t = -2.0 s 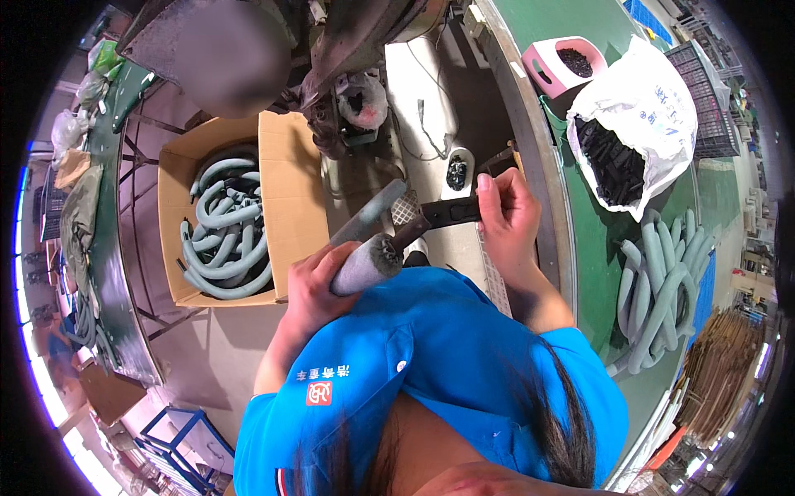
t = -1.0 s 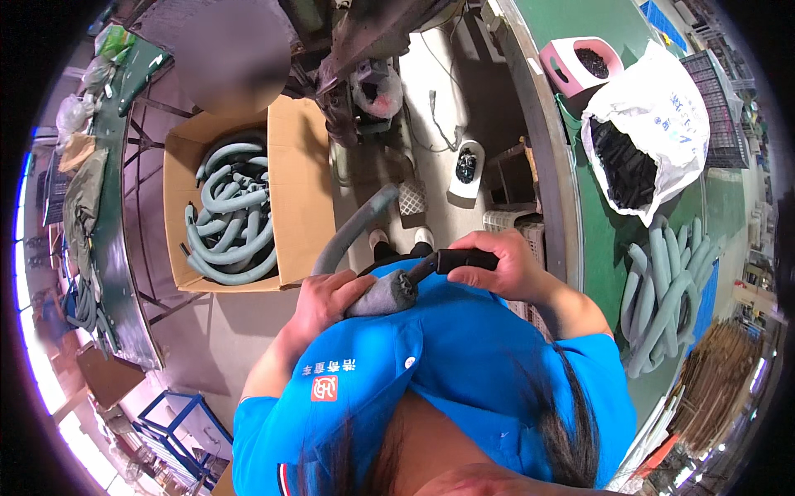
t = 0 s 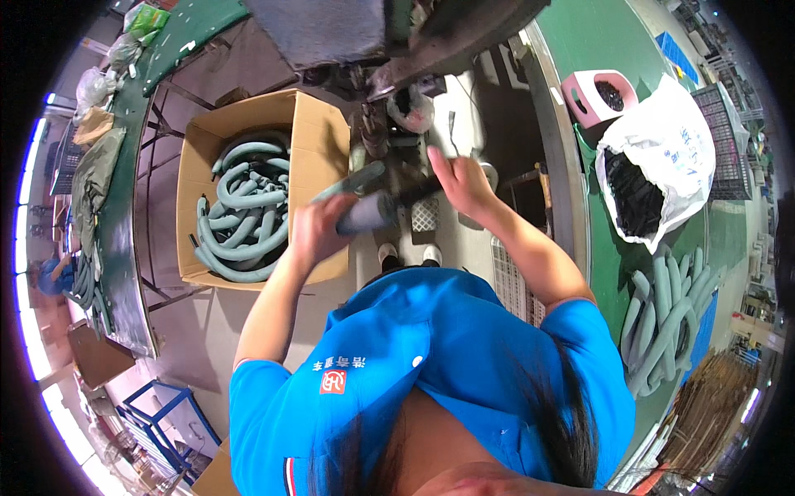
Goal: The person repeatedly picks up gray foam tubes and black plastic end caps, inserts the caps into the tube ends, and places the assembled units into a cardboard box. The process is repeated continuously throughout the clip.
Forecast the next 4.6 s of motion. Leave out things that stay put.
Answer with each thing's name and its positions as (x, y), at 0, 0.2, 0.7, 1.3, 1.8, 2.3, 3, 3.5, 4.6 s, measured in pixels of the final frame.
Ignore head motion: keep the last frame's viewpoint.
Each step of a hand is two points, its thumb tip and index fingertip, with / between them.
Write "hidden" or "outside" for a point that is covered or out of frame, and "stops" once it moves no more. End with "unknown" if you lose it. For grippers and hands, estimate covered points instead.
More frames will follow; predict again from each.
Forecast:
gray foam-covered curved tube: (348, 217) (329, 157) (328, 140) (332, 142) (333, 138) (325, 124) (362, 259) (404, 271) (502, 250)
black plastic end cap: (420, 190) (393, 117) (392, 111) (390, 112) (393, 111) (385, 93) (425, 259) (455, 273) hidden
left hand: (350, 225)/(352, 204) (333, 167)/(327, 146) (327, 154)/(323, 133) (332, 157)/(330, 137) (329, 156)/(328, 138) (319, 150)/(317, 131) (362, 267)/(365, 245) (386, 275)/(389, 257) (543, 247)/(519, 189)
right hand: (430, 154)/(450, 183) (401, 92)/(413, 102) (396, 81)/(400, 81) (402, 85)/(403, 79) (403, 88)/(408, 87) (396, 82)/(398, 91) (410, 225)/(415, 250) (457, 224)/(429, 237) (450, 308)/(450, 290)

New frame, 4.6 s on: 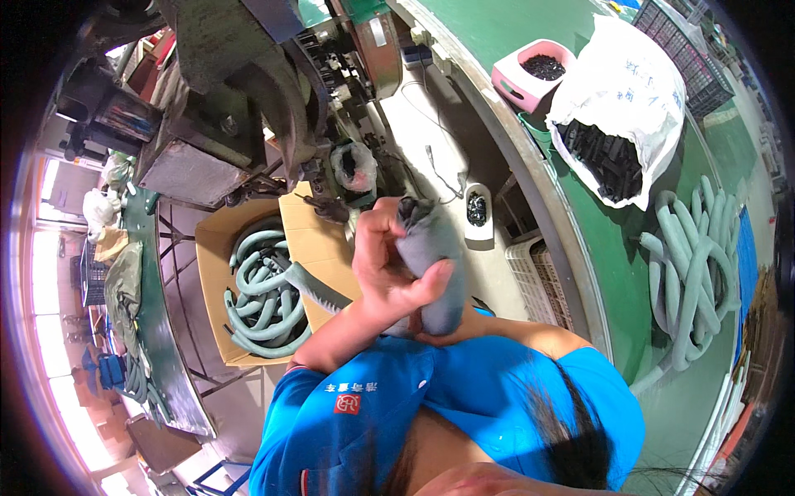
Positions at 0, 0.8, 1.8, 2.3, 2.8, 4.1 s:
gray foam-covered curved tube: (435, 279) (365, 281) (369, 337) (362, 345) (342, 328) (298, 256)
black plastic end cap: hidden hidden (405, 276) (399, 280) (374, 284) (326, 226)
left hand: (448, 269)/(404, 225) (386, 296)/(375, 261) (379, 373)/(396, 311) (364, 380)/(393, 320) (348, 355)/(368, 305) (303, 261)/(297, 245)
right hand: (419, 342)/(416, 325) (598, 188)/(601, 182) (407, 272)/(404, 273) (399, 308)/(390, 290) (351, 264)/(374, 272) (365, 145)/(369, 150)

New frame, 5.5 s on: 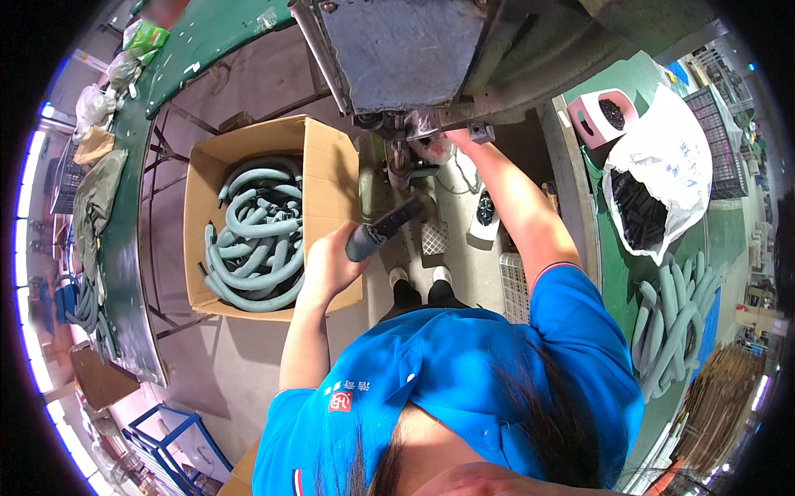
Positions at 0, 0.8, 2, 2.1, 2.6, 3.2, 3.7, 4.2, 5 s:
gray foam-covered curved tube: (358, 244) (353, 223) (348, 182) (349, 181) (339, 194) (343, 220) (389, 250) (405, 274) (424, 300)
black plastic end cap: hidden hidden (393, 218) (393, 224) (380, 207) (413, 217) hidden hidden hidden
black plastic end cap: (397, 217) (394, 193) (411, 137) (411, 136) (412, 143) (416, 148) (457, 221) (463, 254) (523, 259)
left hand: (366, 255)/(360, 231) (360, 234)/(352, 210) (371, 175)/(373, 147) (369, 175)/(372, 148) (348, 199)/(345, 186) (350, 230)/(346, 208) (401, 260)/(393, 233) (415, 281)/(410, 258) (387, 348)/(395, 295)
right hand: (447, 99)/(438, 98) (415, 133)/(418, 158) (421, 121)/(424, 129) (424, 121)/(426, 136) (423, 124)/(428, 130) (419, 120)/(414, 127) (462, 178)/(470, 205) (474, 225)/(486, 235) (524, 241)/(518, 249)

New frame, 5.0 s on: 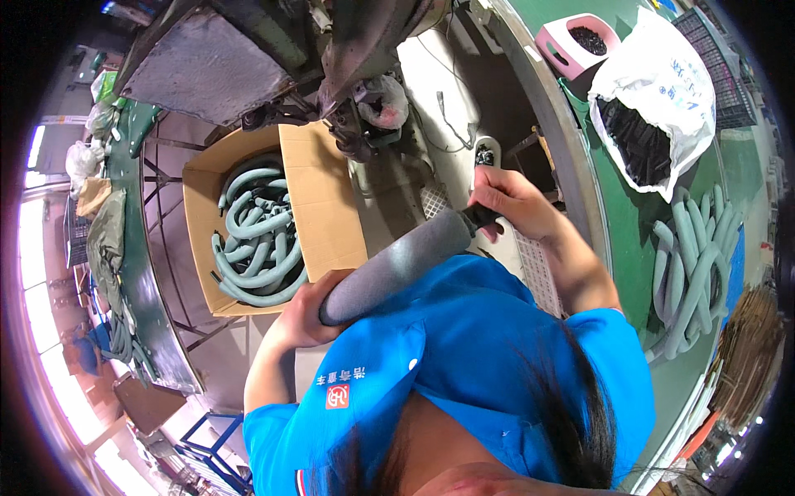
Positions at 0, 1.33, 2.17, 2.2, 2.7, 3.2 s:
gray foam-covered curved tube: (379, 275) (366, 305) (340, 263) (338, 250) (327, 189) (325, 201)
black plastic end cap: (482, 215) (466, 228) (400, 188) (390, 178) (360, 126) (366, 121)
left hand: (357, 327)/(357, 273) (354, 347)/(345, 328) (334, 309)/(321, 288) (335, 294)/(321, 274) (338, 218)/(318, 204) (333, 224)/(315, 197)
right hand: (477, 194)/(476, 203) (499, 214)/(460, 204) (390, 153)/(415, 178) (382, 139)/(404, 163) (340, 92)/(344, 84) (345, 90)/(352, 89)

